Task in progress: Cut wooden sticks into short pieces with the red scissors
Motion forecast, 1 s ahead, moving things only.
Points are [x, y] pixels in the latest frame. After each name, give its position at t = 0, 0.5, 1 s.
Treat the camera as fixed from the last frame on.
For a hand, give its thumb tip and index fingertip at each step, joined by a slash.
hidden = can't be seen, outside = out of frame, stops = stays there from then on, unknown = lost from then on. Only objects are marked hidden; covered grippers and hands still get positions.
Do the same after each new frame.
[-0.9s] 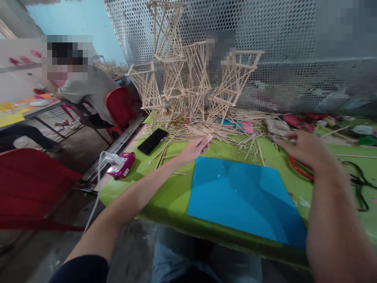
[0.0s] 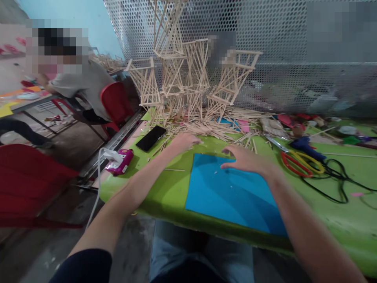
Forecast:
right hand: [222, 165]/[222, 154] [229, 168]/[233, 163] [232, 167]/[234, 160]

